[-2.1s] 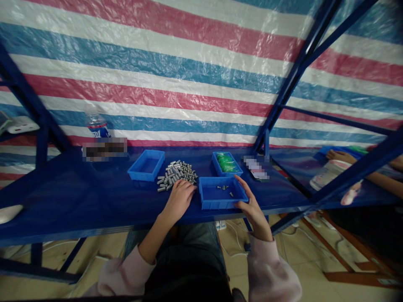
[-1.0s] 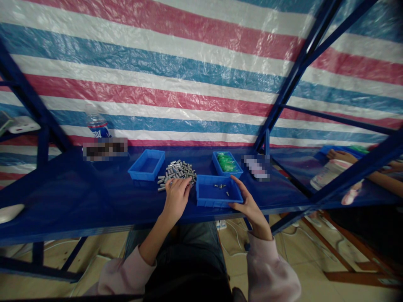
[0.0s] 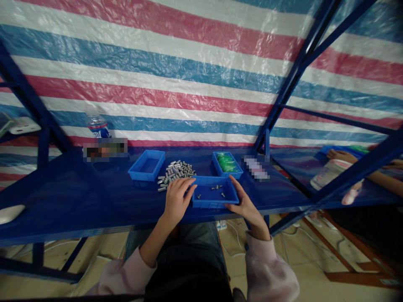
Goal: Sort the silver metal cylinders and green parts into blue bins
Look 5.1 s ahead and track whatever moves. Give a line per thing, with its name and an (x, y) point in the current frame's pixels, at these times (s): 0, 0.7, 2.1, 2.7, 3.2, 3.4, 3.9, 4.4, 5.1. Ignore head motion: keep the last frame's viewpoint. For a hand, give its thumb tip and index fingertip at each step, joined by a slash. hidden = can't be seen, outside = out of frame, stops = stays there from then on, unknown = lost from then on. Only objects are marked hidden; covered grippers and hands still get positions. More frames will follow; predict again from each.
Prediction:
left hand: (194, 187)/(196, 181) (186, 190)/(186, 185) (192, 190)/(195, 182) (188, 191)/(193, 183) (187, 192)/(192, 190) (186, 191)/(192, 188) (189, 191)/(193, 187) (195, 194)/(199, 190) (185, 193)/(193, 187)

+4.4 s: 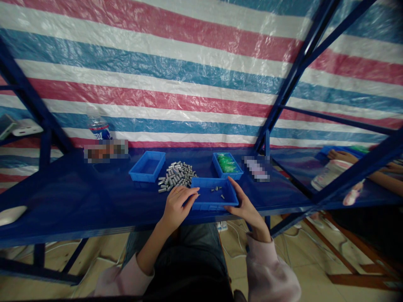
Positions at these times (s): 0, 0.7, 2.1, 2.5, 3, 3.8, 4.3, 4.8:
left hand: (195, 195)/(200, 191) (186, 194)/(193, 188) (186, 194)/(192, 193) (187, 189)/(189, 184) (194, 194)/(198, 189) (185, 191)/(189, 188) (185, 193)/(190, 192) (188, 189)/(192, 186)

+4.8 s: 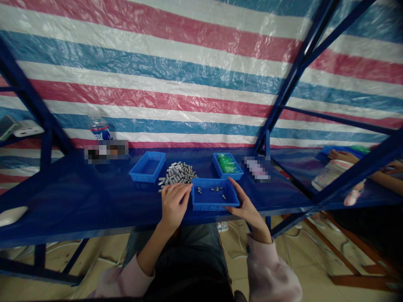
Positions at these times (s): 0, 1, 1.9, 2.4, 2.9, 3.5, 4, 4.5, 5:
small silver screw: (191, 186) (206, 201) stops
left hand: (188, 189)/(193, 186) (187, 194)/(195, 185) (185, 195)/(192, 188) (185, 195)/(192, 190) (188, 189)/(190, 182) (186, 188)/(182, 178) (197, 196)/(195, 183) (196, 194)/(194, 181) (186, 190)/(188, 182)

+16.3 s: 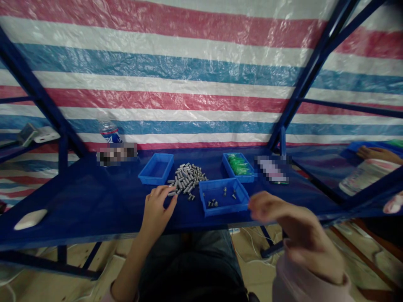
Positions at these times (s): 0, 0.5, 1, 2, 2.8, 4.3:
left hand: (175, 194)/(177, 188) (189, 202)/(192, 195) (187, 203)/(189, 202) (183, 200)/(184, 198) (178, 200)/(178, 196) (194, 192)/(194, 183)

